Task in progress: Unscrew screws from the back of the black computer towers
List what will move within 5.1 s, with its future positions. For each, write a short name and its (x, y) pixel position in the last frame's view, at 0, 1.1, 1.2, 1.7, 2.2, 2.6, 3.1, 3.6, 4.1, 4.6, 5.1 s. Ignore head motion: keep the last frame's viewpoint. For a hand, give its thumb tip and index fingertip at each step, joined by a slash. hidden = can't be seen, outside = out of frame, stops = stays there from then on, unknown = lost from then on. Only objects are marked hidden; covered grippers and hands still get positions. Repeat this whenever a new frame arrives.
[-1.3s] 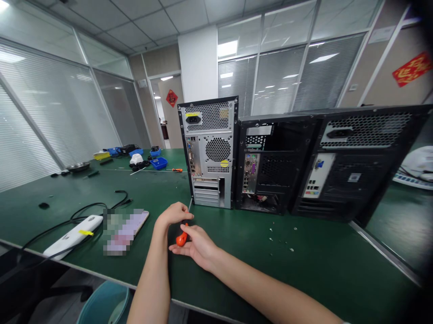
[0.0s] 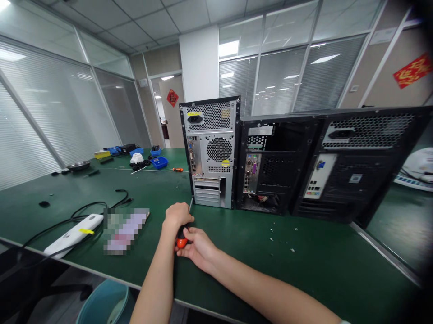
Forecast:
left hand: (191, 219)/(188, 217) (194, 212)/(191, 218) (194, 213)/(191, 219) (196, 212)/(193, 217) (195, 213)/(190, 217) (195, 212)/(189, 217) (196, 212)/(188, 217) (197, 213)/(186, 216) (198, 212)/(187, 215) (196, 215)/(187, 215) (194, 217)/(187, 216)

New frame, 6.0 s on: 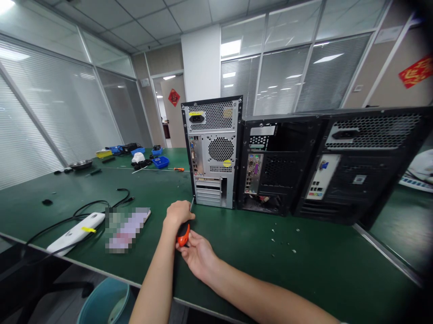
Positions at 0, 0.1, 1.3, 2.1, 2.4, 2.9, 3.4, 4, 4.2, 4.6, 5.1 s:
right hand: (186, 235)/(184, 231) (186, 235)/(185, 231) (181, 225)/(190, 230) (183, 224)/(189, 230) (182, 224)/(188, 230) (184, 226)/(185, 228) (183, 227)/(183, 230) (184, 229)/(185, 231) stops

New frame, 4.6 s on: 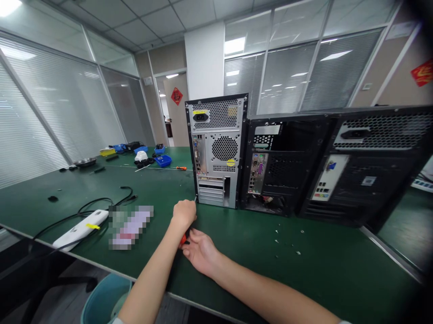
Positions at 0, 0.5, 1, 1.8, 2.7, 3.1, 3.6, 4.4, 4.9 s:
orange and black screwdriver: (187, 229) (187, 230) (189, 226) (242, 203) (289, 218) (294, 215) (297, 214) (285, 227) (284, 227)
left hand: (192, 215)/(191, 209) (193, 217)/(192, 210) (201, 211)/(193, 212) (228, 190)/(231, 198) (282, 247)/(279, 249) (263, 228)/(266, 233) (234, 190)/(232, 186) (230, 190)/(229, 191) (232, 193)/(230, 193)
right hand: (185, 230)/(187, 230) (187, 230)/(187, 231) (191, 220)/(188, 228) (252, 213)/(252, 214) (300, 225)/(289, 217) (305, 223)/(295, 214) (310, 229)/(302, 216) (299, 241)/(290, 223) (298, 241)/(288, 222)

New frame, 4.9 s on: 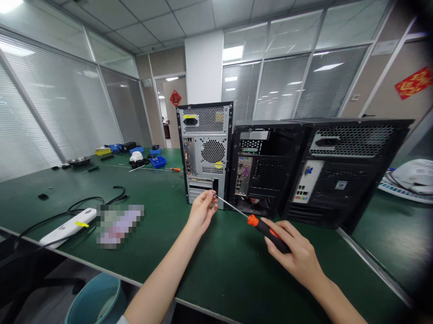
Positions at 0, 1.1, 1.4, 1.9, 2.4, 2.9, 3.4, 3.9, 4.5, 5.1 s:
orange and black screwdriver: (258, 224) (245, 230) (251, 213) (252, 178) (247, 166) (246, 162) (245, 162) (246, 153) (239, 141) (236, 138)
small metal screw: (215, 194) (212, 191) (226, 174) (234, 136) (234, 127) (234, 127) (233, 127) (233, 126) hidden hidden
left hand: (214, 192)/(214, 193) (211, 189)/(212, 190) (193, 168)/(197, 170) (220, 137)/(213, 109) (231, 134)/(224, 97) (235, 131)/(223, 98) (233, 132)/(223, 97) (233, 131)/(223, 99) (232, 127)/(224, 98) (228, 127)/(225, 105)
right hand: (269, 237)/(260, 220) (250, 240)/(247, 234) (253, 224)/(254, 224) (252, 183)/(254, 190) (247, 170)/(250, 177) (246, 165)/(250, 174) (247, 165)/(248, 173) (253, 150)/(241, 160) (242, 140)/(234, 135) (231, 145)/(227, 131)

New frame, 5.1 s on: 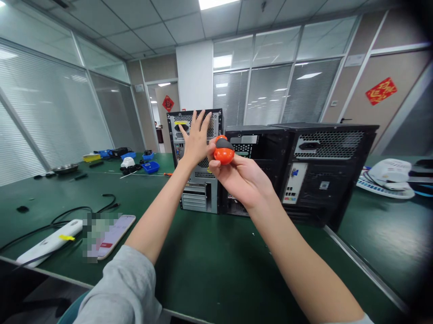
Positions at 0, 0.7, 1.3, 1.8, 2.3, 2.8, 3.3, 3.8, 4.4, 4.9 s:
left hand: (218, 133)/(214, 113) (235, 161)/(213, 145) (225, 161)/(228, 145) (221, 170)/(235, 152) (223, 174)/(239, 157) (223, 175)/(236, 156) (221, 177)/(230, 156) (224, 173)/(231, 154) (228, 170)/(238, 154) (231, 176)/(243, 154)
right hand: (219, 152)/(214, 140) (218, 154)/(213, 138) (220, 156)/(221, 149) (225, 152)/(223, 153) (230, 141)/(220, 146) (224, 150)/(220, 146) (221, 151)/(216, 142) (220, 155)/(214, 145) (222, 157)/(214, 143) (221, 160)/(210, 144)

